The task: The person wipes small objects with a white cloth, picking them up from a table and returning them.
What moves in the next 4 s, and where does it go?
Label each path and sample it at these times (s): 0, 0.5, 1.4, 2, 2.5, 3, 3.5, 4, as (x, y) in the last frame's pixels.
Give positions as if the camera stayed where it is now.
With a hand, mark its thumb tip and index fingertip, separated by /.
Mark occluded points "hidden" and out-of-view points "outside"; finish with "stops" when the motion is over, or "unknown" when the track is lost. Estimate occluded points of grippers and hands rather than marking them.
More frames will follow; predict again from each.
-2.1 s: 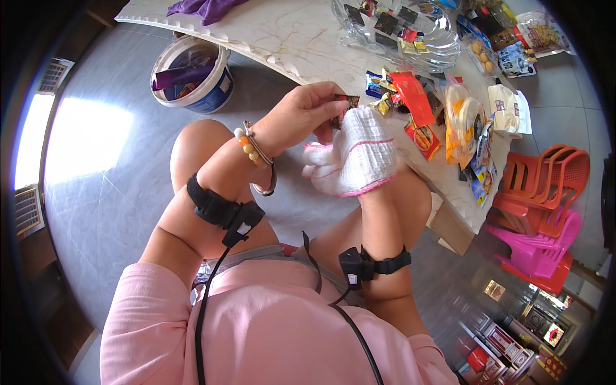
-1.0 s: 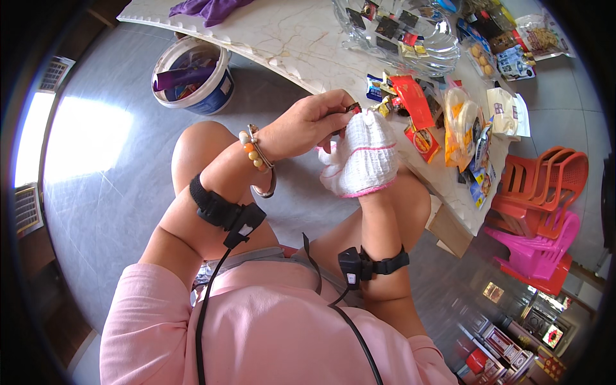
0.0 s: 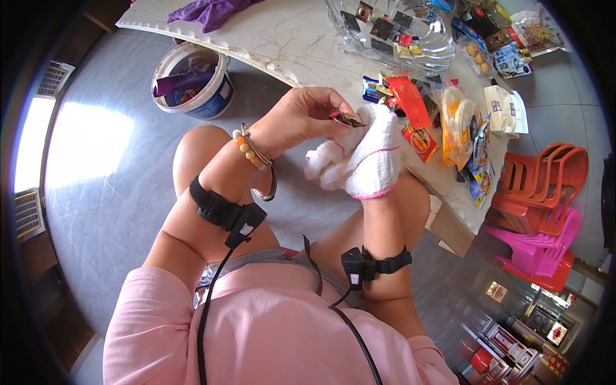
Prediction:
left hand: (346, 130)/(350, 116) (341, 131)/(350, 121) (348, 114)/(354, 104) (343, 126)/(350, 113) (346, 119)/(355, 113) (337, 107)/(341, 108) (340, 113)/(342, 115) (338, 107)/(338, 109)
right hand: (349, 127)/(344, 121) (329, 145)/(334, 131) (333, 139)/(329, 127) (334, 144)/(346, 135) (328, 152)/(338, 135) (332, 143)/(338, 133) (331, 144)/(346, 133) (340, 141)/(352, 126)

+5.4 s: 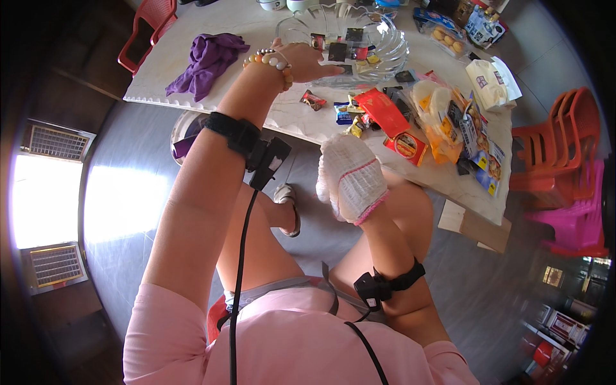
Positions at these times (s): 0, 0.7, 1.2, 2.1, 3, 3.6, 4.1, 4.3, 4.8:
white cloth with pink trim: (350, 179) (351, 171) (360, 173) (358, 182) (354, 178) (353, 173) (336, 168) (342, 166) (349, 169)
dark square snack in clear wrapper: hidden (303, 60) (334, 150) (345, 156) (325, 154) (312, 154) (304, 143) (303, 144) (311, 152)
left hand: (340, 70)/(318, 65) (296, 68)/(295, 59) (331, 166)/(338, 144) (331, 159)/(347, 138) (325, 158)/(342, 140) (299, 136)/(338, 140) (291, 131)/(325, 135) (290, 129)/(323, 133) (299, 131)/(321, 147)
right hand: (331, 185)/(331, 166) (326, 172)/(328, 151) (336, 174)/(338, 149) (353, 147)/(331, 139) (330, 157)/(331, 144) (330, 153)/(328, 154) (309, 158)/(315, 145) (315, 156)/(315, 141) (325, 167)/(329, 156)

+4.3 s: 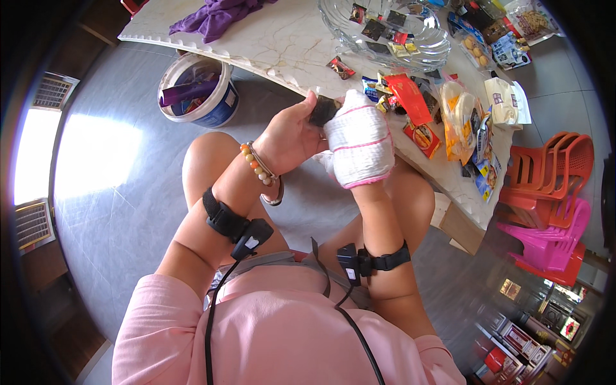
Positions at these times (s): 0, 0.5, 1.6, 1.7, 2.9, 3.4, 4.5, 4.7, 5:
white cloth with pink trim: (359, 142) (364, 146) (365, 146) (367, 146) (352, 147) (360, 145) (346, 147) (331, 155) (335, 147)
dark square snack in clear wrapper: (323, 111) (330, 121) (342, 137) (343, 138) (328, 115) (350, 115) (321, 115) (317, 111) (309, 104)
left hand: (314, 91)/(347, 105) (327, 96)/(343, 118) (348, 121)/(353, 129) (349, 122)/(355, 129) (319, 97)/(338, 99) (342, 117)/(361, 115) (312, 93)/(331, 90) (321, 96)/(335, 89) (323, 97)/(347, 92)
right hand: (332, 125)/(336, 111) (338, 139)/(346, 129) (328, 145)/(340, 121) (328, 145)/(340, 121) (336, 125)/(339, 106) (329, 127)/(341, 112) (314, 137)/(325, 111) (298, 157)/(309, 127) (296, 150)/(313, 111)

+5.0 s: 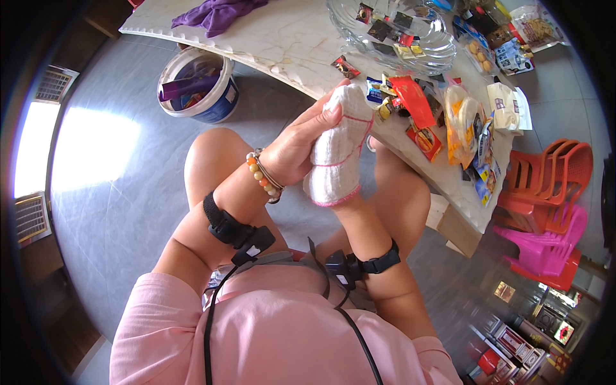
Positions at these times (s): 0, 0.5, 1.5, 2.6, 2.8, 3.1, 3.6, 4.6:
white cloth with pink trim: (339, 147) (315, 153) (328, 145) (325, 130) (322, 140) (333, 147) (328, 129) (318, 133)
dark square snack in clear wrapper: (314, 103) (299, 89) (289, 84) (293, 85) (294, 85) (292, 82) (305, 83) hidden
left hand: (329, 97)/(352, 92) (279, 65)/(318, 55) (260, 51)/(311, 39) (283, 60)/(341, 55) (266, 56)/(317, 40) (263, 54)/(308, 37) (281, 63)/(326, 55) (267, 54)/(334, 52)
right hand: (299, 150)/(317, 110) (273, 164)/(283, 120) (295, 141)/(305, 99) (280, 127)/(311, 82) (282, 110)/(314, 80) (298, 151)/(305, 120) (336, 69)/(327, 67) (346, 109)/(295, 95)

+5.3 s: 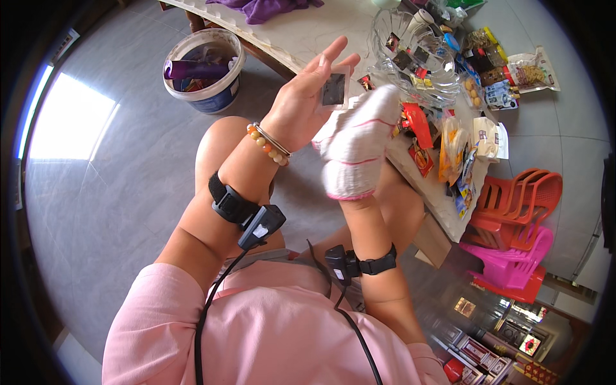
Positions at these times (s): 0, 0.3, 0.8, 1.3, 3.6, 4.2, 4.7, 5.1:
white cloth with pink trim: (356, 144) (346, 131) (343, 125) (339, 147) (339, 161) (336, 156) (331, 157) (332, 144)
dark square snack in clear wrapper: (334, 89) (335, 89) (336, 90) (338, 90) (332, 96) (320, 91) hidden hidden
left hand: (327, 59)/(346, 48) (345, 72)/(364, 68) (325, 57)/(366, 65) (329, 62)/(362, 61) (327, 59)/(367, 72) (316, 58)/(361, 67) (334, 68)/(359, 74) (329, 64)/(361, 73)
right hand: (340, 112)/(358, 91) (307, 126)/(329, 93) (302, 129)/(321, 97) (304, 149)/(318, 116) (349, 164)/(308, 132) (301, 166)/(320, 121) (297, 160)/(312, 126) (291, 155)/(302, 122)

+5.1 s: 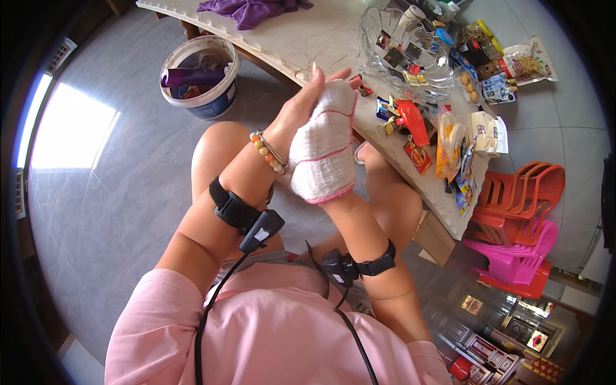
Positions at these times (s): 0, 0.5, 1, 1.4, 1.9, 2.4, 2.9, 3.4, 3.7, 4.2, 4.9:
white cloth with pink trim: (324, 144) (329, 147) (327, 150) (300, 165) (330, 172) (329, 175) (329, 178) (356, 172) (352, 173) (345, 167) (362, 165)
dark square snack in clear wrapper: hidden hidden hidden (308, 102) (328, 96) (362, 81) (363, 93) stops
dark square snack in clear wrapper: (394, 57) (394, 57) (394, 57) (394, 57) (394, 57) (394, 57) (394, 57) (394, 57) (399, 60) (410, 67) (365, 124)
left hand: (315, 65)/(350, 72) (327, 79)/(349, 79) (333, 88)/(345, 82) (306, 71)/(331, 70) (323, 63)/(328, 73) (354, 80)/(350, 70) (348, 82)/(342, 68) (401, 82)/(394, 74) (409, 93)/(400, 81) (405, 64)/(401, 63) (359, 129)/(364, 126)
right hand: (284, 158)/(293, 125) (290, 147)/(295, 130) (289, 149)/(309, 116) (273, 179)/(270, 157) (301, 160)/(310, 145) (294, 175)/(306, 148) (295, 185)/(309, 146) (329, 148)/(328, 124) (324, 157)/(339, 121) (317, 156)/(331, 127) (341, 140)/(354, 133)

